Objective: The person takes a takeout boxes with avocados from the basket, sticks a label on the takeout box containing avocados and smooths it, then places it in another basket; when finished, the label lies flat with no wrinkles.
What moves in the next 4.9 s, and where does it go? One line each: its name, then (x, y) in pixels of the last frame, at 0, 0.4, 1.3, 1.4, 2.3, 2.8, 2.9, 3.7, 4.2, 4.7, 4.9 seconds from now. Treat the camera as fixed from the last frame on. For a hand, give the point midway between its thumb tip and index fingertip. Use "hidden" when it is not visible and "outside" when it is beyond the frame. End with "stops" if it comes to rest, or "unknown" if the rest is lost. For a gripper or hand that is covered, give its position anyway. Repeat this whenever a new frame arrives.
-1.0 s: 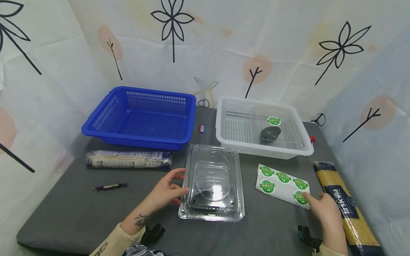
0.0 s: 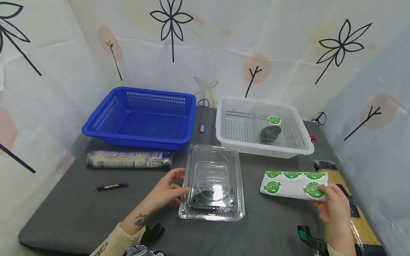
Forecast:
white sheet of green labels: (294, 185) (296, 166) (247, 159) (241, 159) (229, 167) (228, 164) (231, 164) (289, 173) (292, 189) (301, 193) (301, 193)
round green and white label sticker: (272, 187) (268, 166) (217, 162) (213, 162) (205, 166) (202, 169) (201, 168) (205, 173) (202, 173) (206, 177) (208, 179)
left hand: (184, 180) (183, 178) (208, 170) (211, 170) (203, 172) (199, 175) (198, 175) (190, 178) (187, 177) (190, 180) (192, 182)
right hand: (316, 183) (322, 173) (262, 178) (255, 183) (242, 198) (245, 188) (248, 185) (314, 180) (317, 192) (264, 173) (230, 175)

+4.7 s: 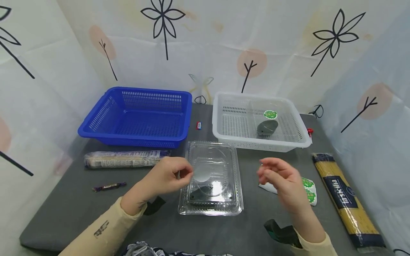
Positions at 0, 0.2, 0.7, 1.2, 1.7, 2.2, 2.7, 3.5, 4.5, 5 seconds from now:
round green and white label sticker: (202, 173) (204, 175) (206, 170) (211, 157) (213, 159) (213, 165) stops
left hand: (186, 177) (188, 178) (191, 175) (195, 165) (203, 171) (204, 177) (205, 179) (192, 172) (185, 177) (188, 176)
right hand: (260, 167) (226, 170) (213, 174) (218, 166) (215, 170) (212, 177) (211, 177) (239, 161) (303, 139) (300, 138)

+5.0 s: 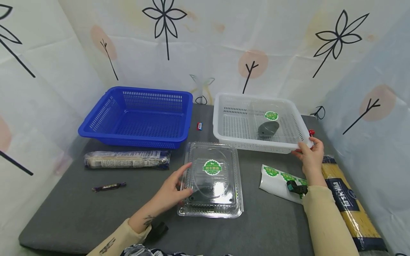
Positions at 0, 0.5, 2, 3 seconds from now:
clear plastic takeout box with avocado: (211, 179) (210, 185) (236, 106) (242, 116)
round green and white label sticker: (212, 168) (215, 171) (237, 95) (244, 103)
left hand: (188, 177) (186, 178) (214, 98) (226, 103)

